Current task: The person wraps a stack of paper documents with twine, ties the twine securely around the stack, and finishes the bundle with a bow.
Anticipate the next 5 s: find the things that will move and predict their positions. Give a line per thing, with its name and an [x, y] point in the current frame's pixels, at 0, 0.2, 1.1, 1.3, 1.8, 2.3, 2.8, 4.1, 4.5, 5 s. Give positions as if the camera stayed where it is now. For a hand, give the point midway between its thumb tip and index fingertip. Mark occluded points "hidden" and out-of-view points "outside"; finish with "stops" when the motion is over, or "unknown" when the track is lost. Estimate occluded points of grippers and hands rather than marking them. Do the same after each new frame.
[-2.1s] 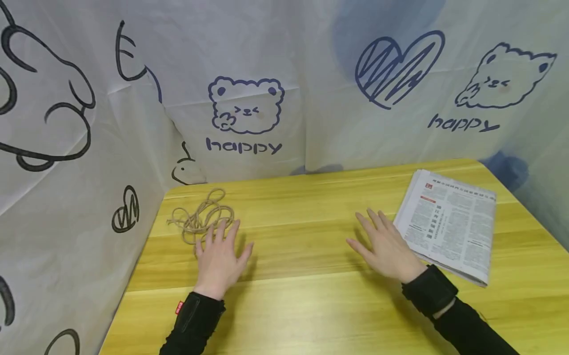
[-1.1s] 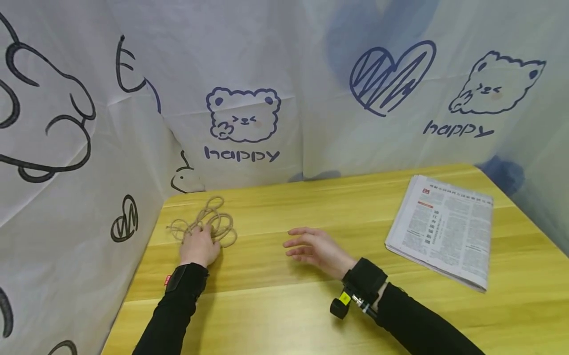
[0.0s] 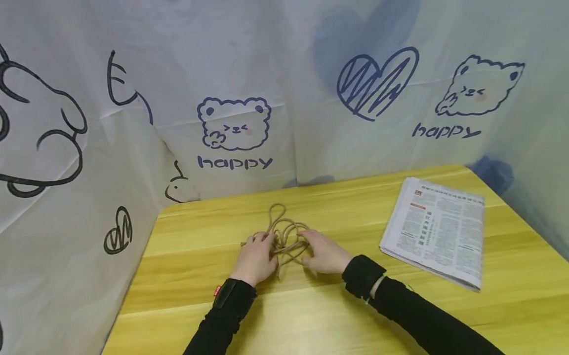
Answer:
tan twine: [284, 240] [286, 246] [287, 241] [287, 231] [290, 230] [276, 254] [285, 250] [282, 253] [289, 246] [277, 217]
left hand: [275, 240] [275, 245] [238, 247] [223, 243] [213, 241] [192, 230] [230, 226] [243, 267] [242, 276] [182, 268]
right hand: [298, 242] [299, 249] [337, 228] [350, 214] [361, 206] [399, 185] [374, 198] [316, 246] [330, 226] [399, 193]

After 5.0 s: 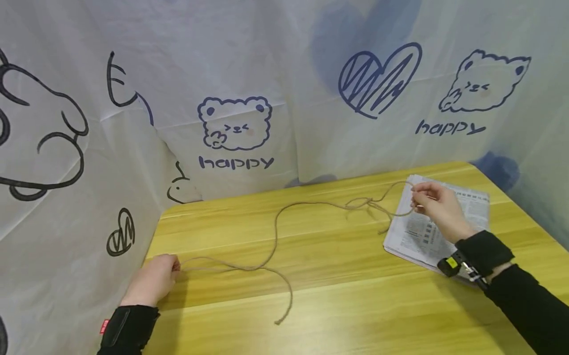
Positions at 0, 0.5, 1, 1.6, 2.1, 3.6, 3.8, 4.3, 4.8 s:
tan twine: [279, 217] [281, 215] [284, 211] [292, 229] [293, 220] [290, 232] [290, 226] [293, 214] [292, 220]
left hand: [185, 269] [246, 244] [269, 246] [244, 229] [266, 259] [195, 251] [176, 244] [150, 235] [185, 220]
right hand: [402, 192] [364, 206] [349, 210] [351, 236] [332, 228] [382, 219] [398, 212] [434, 203] [393, 192]

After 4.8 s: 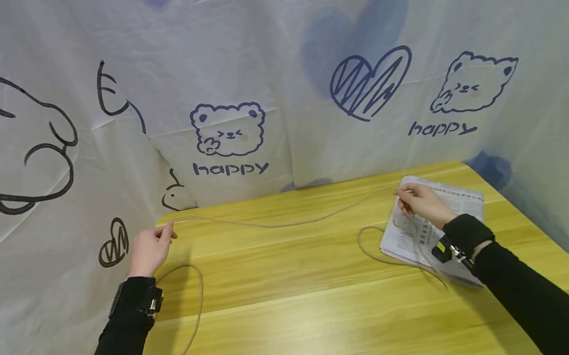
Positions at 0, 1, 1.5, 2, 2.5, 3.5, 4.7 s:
tan twine: [288, 225] [289, 231] [290, 232] [291, 232] [292, 233] [286, 247] [291, 248]
left hand: [179, 228] [204, 303] [204, 276] [222, 238] [225, 245] [189, 257] [196, 255]
right hand: [387, 194] [374, 272] [371, 245] [356, 226] [351, 222] [364, 236] [372, 232]

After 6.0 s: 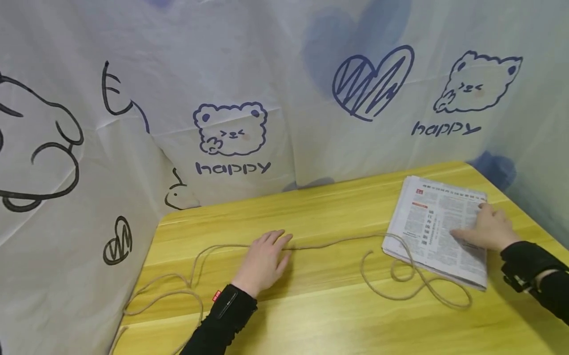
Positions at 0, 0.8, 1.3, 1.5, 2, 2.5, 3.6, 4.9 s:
tan twine: [298, 248] [298, 248] [298, 248] [298, 248] [298, 248] [298, 248] [298, 248] [220, 244]
stack of folded newspapers: [439, 229] [441, 223] [432, 208] [431, 199] [409, 179] [359, 185] [304, 249] [307, 260]
left hand: [289, 241] [289, 243] [285, 242] [283, 240] [280, 232] [287, 211] [276, 242] [263, 248]
right hand: [455, 217] [457, 214] [443, 188] [443, 181] [426, 175] [383, 178] [326, 229] [342, 246]

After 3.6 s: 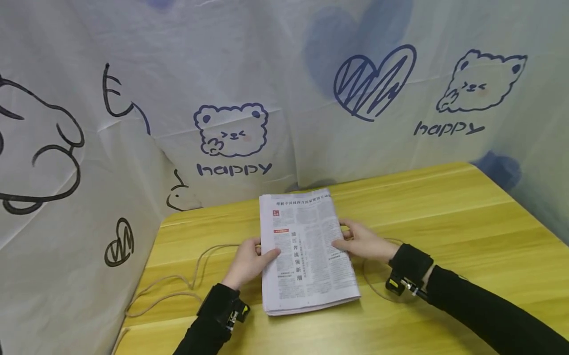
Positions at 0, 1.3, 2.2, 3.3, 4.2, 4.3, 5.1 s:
tan twine: [222, 246] [221, 245] [352, 251] [358, 249] [364, 251] [367, 248] [370, 245]
stack of folded newspapers: [306, 250] [309, 261] [314, 263] [319, 266] stops
left hand: [277, 244] [265, 249] [267, 256] [271, 259] unknown
right hand: [328, 231] [344, 247] [348, 247] [350, 243] [360, 242] [366, 239] [426, 207]

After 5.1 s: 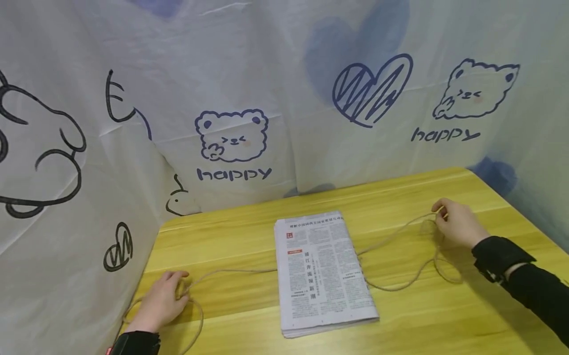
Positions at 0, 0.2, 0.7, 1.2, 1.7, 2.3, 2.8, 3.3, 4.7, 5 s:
tan twine: [369, 249] [371, 250] [368, 249] [371, 248] [372, 248] [371, 249] [370, 249] [355, 246] [320, 224] [322, 239]
left hand: [193, 279] [192, 286] [194, 303] [192, 300] [186, 299] [200, 269] [281, 202] [328, 203] [255, 251] [260, 253]
right hand: [424, 211] [426, 206] [397, 252] [410, 260] [420, 249] [428, 248] [424, 237] [425, 240] [302, 237] [341, 221]

